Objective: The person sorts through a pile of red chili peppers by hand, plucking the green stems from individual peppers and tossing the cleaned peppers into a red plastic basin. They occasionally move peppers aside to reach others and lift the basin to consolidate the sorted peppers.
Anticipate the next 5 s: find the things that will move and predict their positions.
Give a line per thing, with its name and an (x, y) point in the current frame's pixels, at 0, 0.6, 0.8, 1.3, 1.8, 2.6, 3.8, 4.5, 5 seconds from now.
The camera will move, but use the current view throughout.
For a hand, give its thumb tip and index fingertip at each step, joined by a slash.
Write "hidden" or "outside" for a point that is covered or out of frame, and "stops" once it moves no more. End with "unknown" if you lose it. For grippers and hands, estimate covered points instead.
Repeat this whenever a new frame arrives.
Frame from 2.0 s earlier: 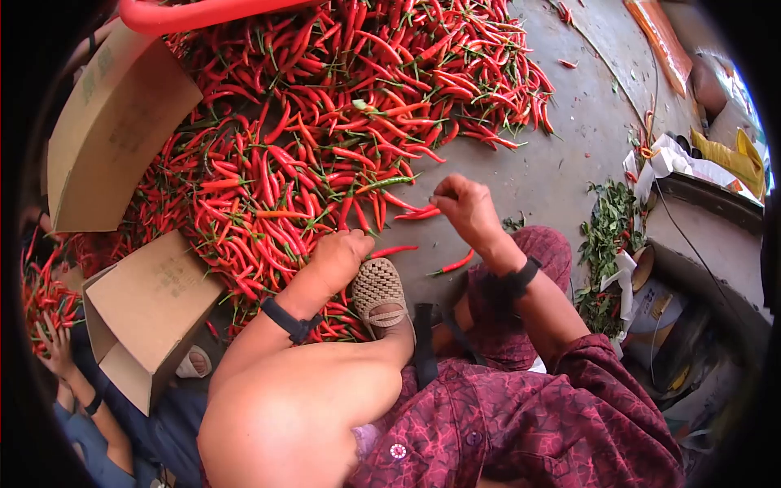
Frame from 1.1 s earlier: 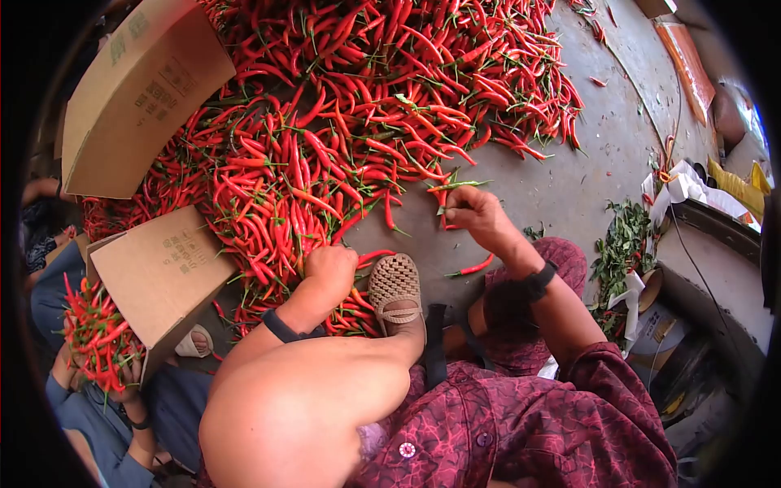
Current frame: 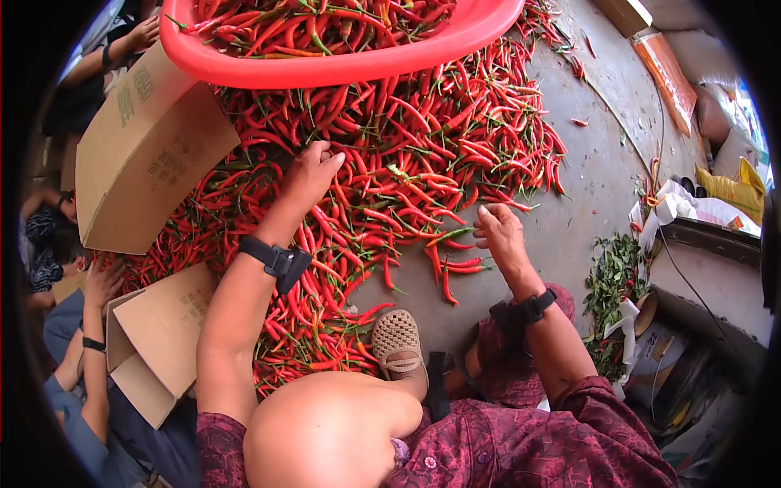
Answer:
handful of red chili peppers: (397, 189) (394, 168) (382, 166) (271, 296) hidden hidden hidden hidden hidden
left hand: (342, 155)/(325, 140) (369, 121)/(359, 126) (364, 150)/(359, 136) (212, 288)/(217, 264) (198, 244)/(199, 237) (244, 238)/(239, 243) (297, 247)/(298, 224) (296, 258)/(295, 251) (199, 9)/(198, 11)
right hand: (477, 208)/(477, 210) (443, 139)/(418, 145) (397, 156)/(392, 154) (328, 349)/(307, 335) (494, 99)/(509, 81) (455, 137)/(474, 121) (479, 204)/(489, 174) (510, 174)/(528, 150) (532, 170)/(542, 148)

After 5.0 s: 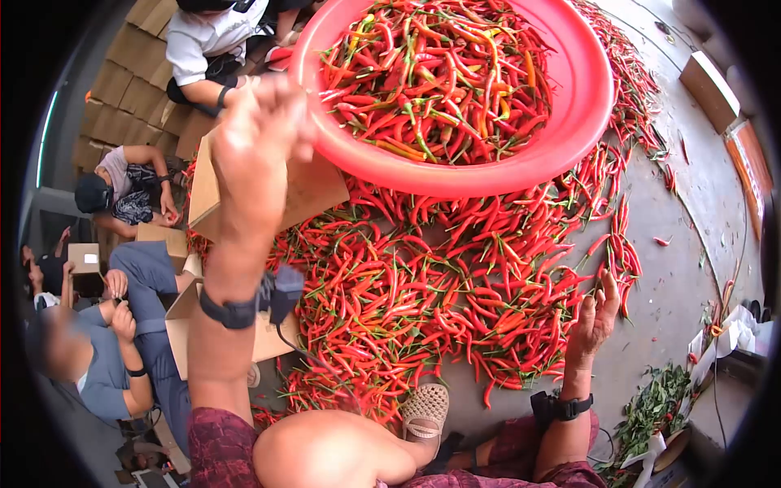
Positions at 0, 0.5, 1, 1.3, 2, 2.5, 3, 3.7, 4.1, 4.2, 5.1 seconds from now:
handful of red chili peppers: hidden hidden hidden hidden hidden hidden (543, 297) (529, 297) (470, 301) (429, 309) hidden
left hand: (312, 114)/(312, 110) (367, 295)/(375, 258) (335, 355)/(355, 339) (313, 388)/(321, 375) (325, 258)/(327, 253) (333, 297)/(331, 283) (416, 285)/(412, 251) (434, 303)/(428, 282) (418, 291)/(422, 277) (407, 286)/(412, 275) (390, 290)/(386, 283)
right hand: (591, 295)/(608, 273) (573, 290)/(576, 277) (565, 293)/(566, 279) (590, 292)/(591, 281) (600, 292)/(604, 285) (605, 286)/(615, 277) (630, 260)/(656, 256) (561, 284)/(564, 281) (469, 325)/(483, 296) (430, 351)/(446, 311) (553, 341)/(561, 339)

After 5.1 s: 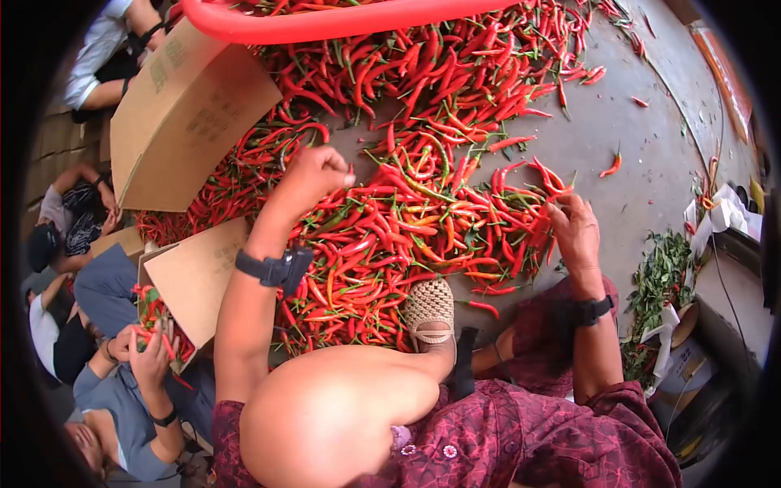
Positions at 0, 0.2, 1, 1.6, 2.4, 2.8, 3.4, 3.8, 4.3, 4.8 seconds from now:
handful of red chili peppers: (439, 213) (439, 213) (439, 213) (449, 210) (365, 211) (286, 241) (324, 245) hidden hidden hidden
small bunch of red chili peppers: hidden hidden hidden hidden (540, 181) (540, 181) (540, 181) (540, 181) (540, 181) (570, 190)
left hand: (350, 181)/(344, 175) (355, 219)/(352, 206) (436, 225)/(449, 195) (386, 148)/(369, 142) (341, 215)/(353, 191) (228, 251)/(223, 220) (311, 287)/(318, 265) (306, 276)/(309, 266) (326, 254)/(322, 242) (418, 256)/(418, 250)
right hand: (551, 203)/(559, 201) (493, 225)/(507, 222) (602, 213)/(597, 216) (529, 219)/(517, 222) (378, 285)/(395, 198) (299, 329)/(259, 287) (505, 260)/(488, 244) (399, 240)/(390, 222) (493, 191)/(496, 156) (595, 165)/(602, 168)

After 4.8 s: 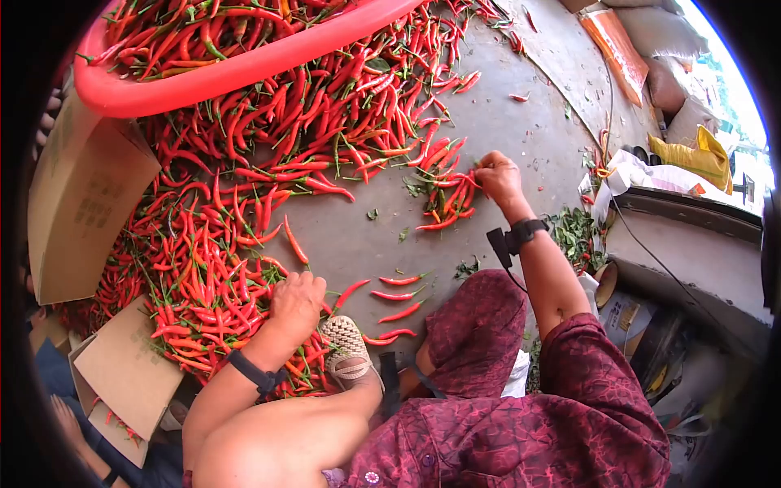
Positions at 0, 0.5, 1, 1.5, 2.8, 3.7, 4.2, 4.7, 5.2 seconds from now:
small bunch of red chili peppers: (454, 198) (448, 189) (313, 222) (297, 233) hidden hidden hidden hidden hidden
curved red chili pepper: hidden hidden (471, 224) (471, 224) (471, 224) (369, 253) (356, 236) stops
left hand: (316, 299)/(314, 293) (311, 305)/(310, 297) (311, 307)/(310, 297) (311, 308)/(310, 297) (312, 312)/(312, 296) stops
right hand: (476, 169)/(484, 170) (437, 200)/(456, 175) (458, 155)/(467, 152) (426, 139)/(434, 137) (397, 191)/(384, 182) (445, 255)/(447, 246) (384, 260)/(375, 263) (462, 258)/(465, 266) (413, 213)/(400, 221)

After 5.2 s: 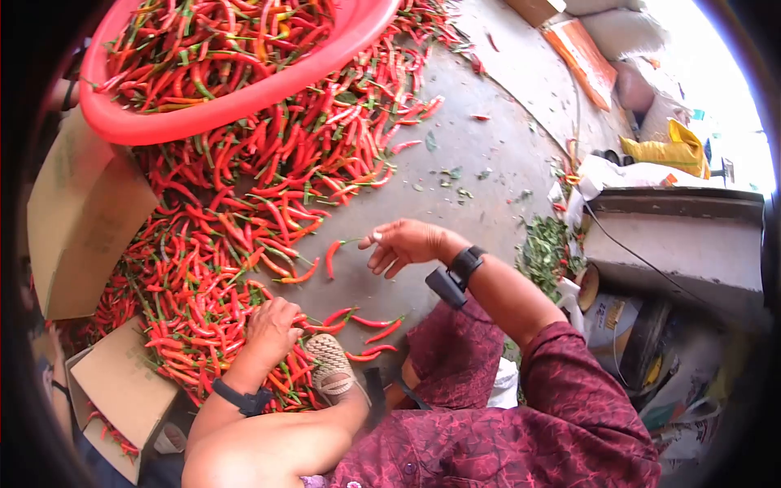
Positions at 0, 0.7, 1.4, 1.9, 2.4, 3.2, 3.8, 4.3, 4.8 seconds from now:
red chili pepper with green stem: hidden hidden hidden hidden hidden (231, 272) (334, 275) stops
left hand: (299, 333)/(296, 315) (294, 332)/(290, 322) (279, 329)/(265, 297) (279, 335)/(261, 298) (273, 331)/(258, 303) (197, 289)/(194, 285) (313, 299)/(298, 251) (277, 327)/(255, 285) (176, 357)/(157, 331)
right hand: (383, 231)/(373, 241) (366, 327)/(366, 320) (283, 308)/(279, 290) (247, 280)/(241, 272) (232, 271)/(231, 262) (290, 271)/(283, 244) (502, 260)/(510, 242) stops

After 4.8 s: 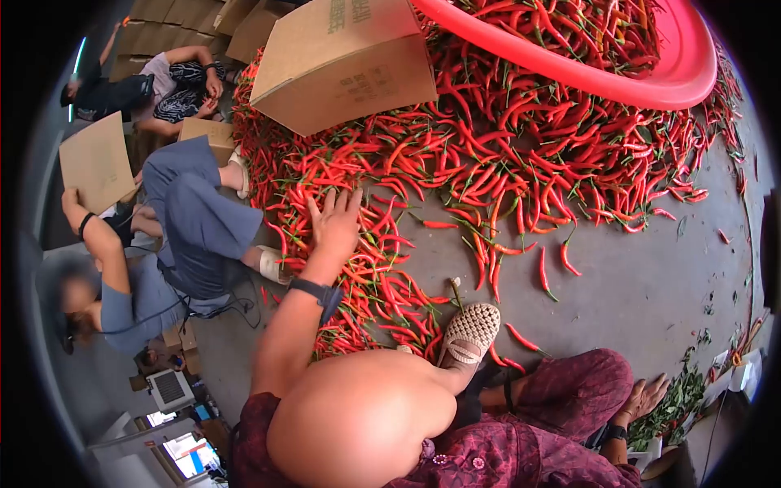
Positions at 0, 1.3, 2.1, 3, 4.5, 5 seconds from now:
left hand: (359, 222)/(360, 192) (376, 304)/(392, 283) (535, 226)/(560, 204) (454, 164)/(446, 142) (539, 116)/(544, 107) (547, 112)/(546, 102)
right hand: (643, 379)/(666, 375) (644, 379)/(666, 375) (644, 380)/(666, 376) (643, 380)/(665, 376) (675, 79)/(674, 78) (639, 96)/(637, 90)

